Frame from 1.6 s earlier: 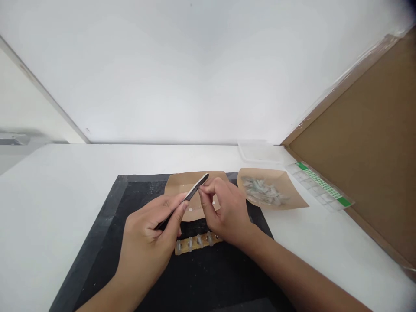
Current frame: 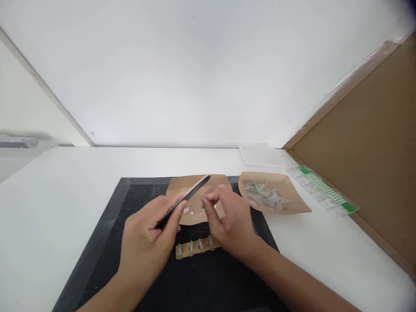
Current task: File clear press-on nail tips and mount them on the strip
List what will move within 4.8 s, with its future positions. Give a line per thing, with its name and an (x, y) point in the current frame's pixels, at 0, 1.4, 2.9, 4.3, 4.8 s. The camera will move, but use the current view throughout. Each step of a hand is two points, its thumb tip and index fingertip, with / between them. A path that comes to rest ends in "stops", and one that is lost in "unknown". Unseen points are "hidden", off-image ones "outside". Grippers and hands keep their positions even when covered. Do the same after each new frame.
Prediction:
black nail file: (184, 200) (155, 196) stops
clear press-on nail tip: (202, 197) (198, 212) (201, 218) (203, 218) (198, 215)
left hand: (182, 204)/(187, 197) (189, 213)/(199, 210) (199, 219)/(188, 210) (199, 225)/(200, 221) (197, 221)/(197, 219)
right hand: (207, 198)/(207, 206) (204, 211)/(211, 225) (199, 221)/(203, 215) (200, 220)/(207, 216) (197, 225)/(198, 216)

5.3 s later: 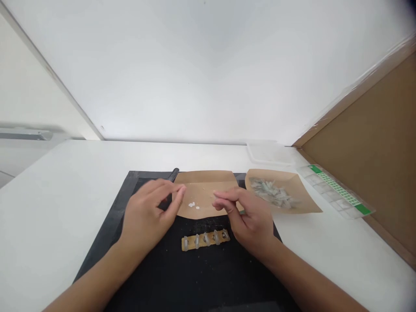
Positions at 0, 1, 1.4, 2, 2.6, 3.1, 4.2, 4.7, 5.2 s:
black nail file: (166, 184) (161, 189) (179, 187) (198, 203) (194, 199) (186, 188) (161, 192) stops
clear press-on nail tip: (214, 195) (215, 196) (218, 195) (214, 190) (204, 191) (207, 194) (206, 221) (211, 221) (214, 229)
left hand: (182, 191)/(182, 191) (157, 193)/(154, 196) (178, 192)/(183, 184) (197, 208)/(201, 208) (193, 205)/(198, 207) (183, 193)/(187, 186) (198, 209)/(202, 219) (207, 225)/(205, 219) (211, 232)/(208, 228)
right hand: (221, 199)/(214, 197) (221, 198)/(219, 200) (222, 195)/(222, 200) (217, 192)/(216, 199) (205, 198)/(208, 207) (210, 196)/(210, 203) (214, 230)/(219, 246) (216, 229)/(223, 244) (213, 236)/(216, 229)

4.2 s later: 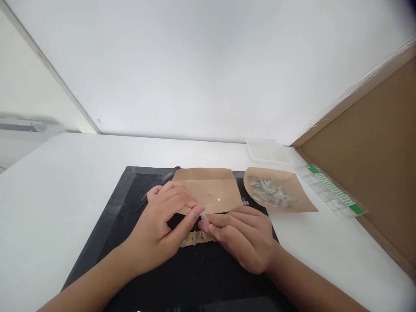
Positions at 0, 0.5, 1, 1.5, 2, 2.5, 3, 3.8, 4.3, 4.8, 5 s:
clear press-on nail tip: (204, 218) (209, 219) (212, 226) (215, 218) (226, 224) (234, 220) (227, 227) (230, 224) (228, 222) (221, 223) (222, 222)
left hand: (197, 206)/(201, 216) (205, 222)/(204, 216) (209, 229)/(206, 225) (208, 233)/(202, 224) (212, 251)/(195, 228) (211, 253)/(200, 230) (208, 245)/(199, 238) (208, 239)/(201, 241) (209, 239)/(201, 242) (210, 241)/(202, 240) (209, 250)/(196, 238)
right hand: (212, 227)/(217, 243) (214, 226)/(221, 241) (211, 233)/(215, 226) (212, 225)/(216, 213) (223, 238)/(227, 223) (232, 233)/(234, 221) (229, 236)/(227, 228) (229, 239)/(230, 226) (229, 234)/(228, 224) (221, 235)/(217, 225) (224, 233)/(219, 221)

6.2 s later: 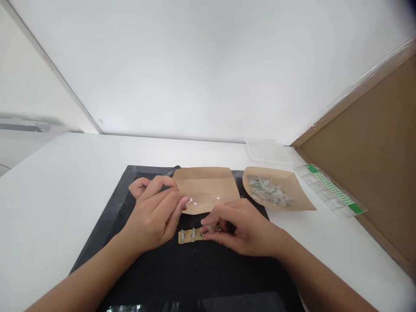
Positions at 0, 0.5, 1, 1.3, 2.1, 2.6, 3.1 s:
clear press-on nail tip: (210, 229) (201, 243) (226, 219) (244, 216) (245, 231) stops
left hand: (180, 198)/(183, 205) (185, 202)/(187, 206) (185, 199)/(186, 205) (179, 193)/(182, 198) (170, 193)/(181, 192) (169, 193)/(180, 194) (171, 196)/(181, 196)
right hand: (208, 239)/(205, 230) (200, 253)/(194, 242) (224, 232)/(227, 218) (244, 227)/(249, 215) (249, 219)/(252, 216) (232, 250)/(226, 228) (224, 246)/(223, 230)

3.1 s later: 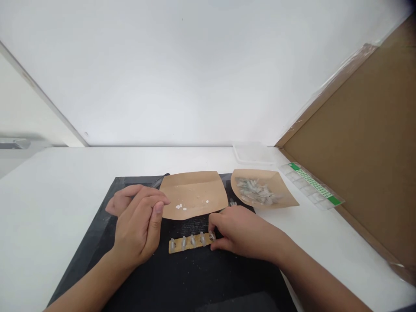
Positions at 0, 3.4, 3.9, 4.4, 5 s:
left hand: (157, 204)/(168, 204) (155, 207)/(168, 203) (158, 204)/(170, 195) (188, 224)/(183, 210) (176, 218)/(178, 225)

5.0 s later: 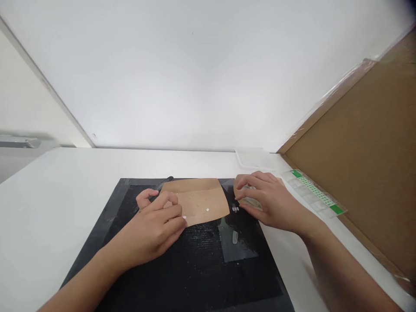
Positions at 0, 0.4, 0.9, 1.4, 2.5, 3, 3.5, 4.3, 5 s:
black nail file: (162, 185) (162, 185) (162, 185) (162, 185) (162, 185) (162, 185) (152, 194) (148, 195) (129, 180)
small clear press-on nail tip: hidden hidden (232, 209) (223, 211) (205, 228) (203, 223) (212, 208) (222, 189) (200, 174)
left hand: (180, 221)/(181, 228) (186, 228)/(185, 231) (180, 215)/(187, 216) (180, 218)/(202, 210) (197, 226)/(204, 228) (196, 219)/(198, 221) (147, 193)/(147, 196) (144, 195)/(144, 198) (135, 182)/(136, 176)
right hand: (245, 202)/(242, 202) (239, 208)/(236, 209) (240, 205)/(238, 213) (228, 209)/(224, 211) (204, 240)/(205, 229) (210, 222)/(203, 220) (217, 211)/(217, 215) (227, 195)/(225, 195) (205, 175)/(209, 180)

